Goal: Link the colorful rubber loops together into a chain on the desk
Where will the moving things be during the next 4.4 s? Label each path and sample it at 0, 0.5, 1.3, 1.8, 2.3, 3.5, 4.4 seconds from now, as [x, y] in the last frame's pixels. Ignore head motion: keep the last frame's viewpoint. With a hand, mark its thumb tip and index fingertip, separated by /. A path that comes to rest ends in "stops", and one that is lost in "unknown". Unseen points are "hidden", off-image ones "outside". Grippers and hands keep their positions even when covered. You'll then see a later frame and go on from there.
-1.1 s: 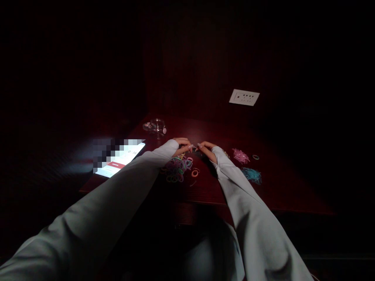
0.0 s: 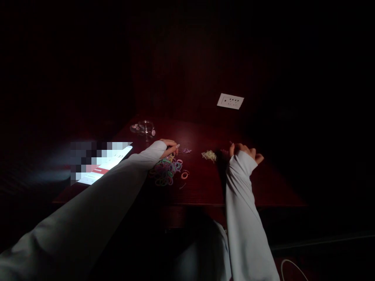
small pink rubber loop: hidden hidden [185, 170] [198, 151] [222, 150] hidden hidden
left hand: [179, 145]/[175, 154] [179, 144]/[174, 153] [180, 145]/[174, 155] [179, 146]/[174, 156] [179, 148]/[174, 157] [174, 139]/[173, 145] [176, 142]/[174, 147]
right hand: [231, 144]/[230, 149] [220, 144]/[219, 149] [182, 169]/[186, 171] [198, 152]/[199, 155] [219, 150]/[222, 153] [174, 151]/[177, 153] [169, 162]/[171, 161]

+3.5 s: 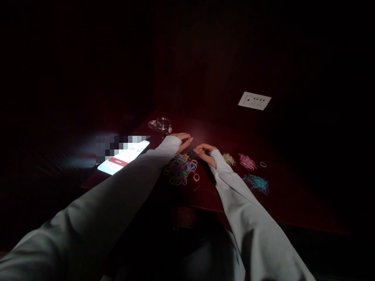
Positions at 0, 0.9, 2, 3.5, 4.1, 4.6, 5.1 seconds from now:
left hand: [191, 139]/[189, 145] [192, 141]/[189, 146] [183, 123]/[182, 136] [187, 128]/[184, 139] [188, 128]/[185, 139] [197, 139]/[195, 150] [199, 162]/[193, 164]
right hand: [190, 151]/[193, 153] [184, 162]/[186, 161] [203, 138]/[203, 142] [187, 154]/[186, 154] [184, 156]/[185, 157] [194, 146]/[194, 147] [200, 139]/[201, 143]

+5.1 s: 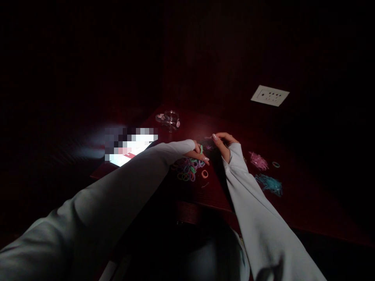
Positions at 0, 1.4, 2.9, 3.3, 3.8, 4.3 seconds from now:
green rubber strip: [201, 148] [199, 146] [223, 139] [281, 175] [240, 180] hidden
left hand: [208, 159]/[200, 160] [208, 139]/[199, 146] [204, 138]/[197, 144] [204, 144]/[194, 149] [202, 145]/[193, 149] [202, 142]/[191, 147]
right hand: [211, 135]/[211, 139] [224, 142]/[225, 149] [234, 138]/[228, 143] [289, 181]/[280, 178] [244, 178]/[245, 182] [219, 161]/[220, 164]

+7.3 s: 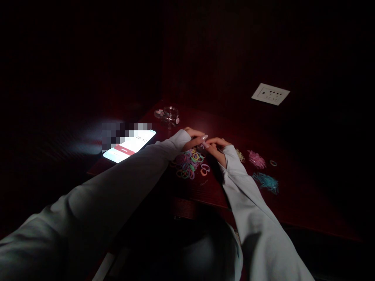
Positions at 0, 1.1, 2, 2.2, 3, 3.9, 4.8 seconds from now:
left hand: [209, 137]/[199, 147] [213, 136]/[198, 145] [211, 132]/[197, 143] [212, 130]/[197, 141] [210, 127]/[196, 139] [212, 132]/[197, 143] [212, 134]/[197, 143]
right hand: [202, 143]/[202, 146] [197, 150]/[203, 151] [203, 146]/[201, 147] [204, 146]/[202, 148] [207, 145]/[206, 149] stops

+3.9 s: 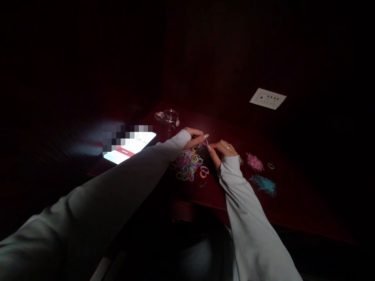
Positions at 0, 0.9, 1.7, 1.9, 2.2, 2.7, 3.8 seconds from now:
left hand: [212, 134]/[197, 145] [212, 137]/[196, 145] [209, 134]/[194, 143] [207, 133]/[194, 142] [206, 134]/[194, 142] [207, 136]/[196, 144] [206, 126]/[201, 141]
right hand: [207, 147]/[205, 149] [207, 146]/[205, 149] [207, 147]/[205, 151] [208, 146]/[207, 150] [213, 142]/[215, 147] [212, 139]/[204, 147] [203, 143]/[199, 148]

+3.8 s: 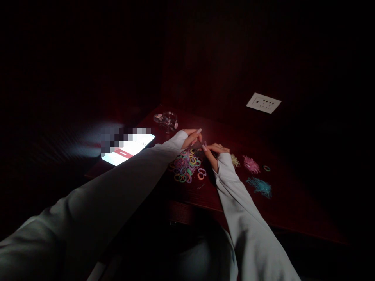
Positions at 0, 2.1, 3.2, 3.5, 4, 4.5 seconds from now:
left hand: [204, 129]/[200, 143] [206, 132]/[201, 137] [202, 139]/[200, 142] [199, 139]/[197, 145] [204, 136]/[203, 151] [208, 145]/[202, 161]
right hand: [202, 145]/[198, 150] [271, 159]/[264, 161] [213, 150]/[210, 150] [211, 153]/[209, 157] [202, 160]/[204, 175] [199, 168]/[195, 186]

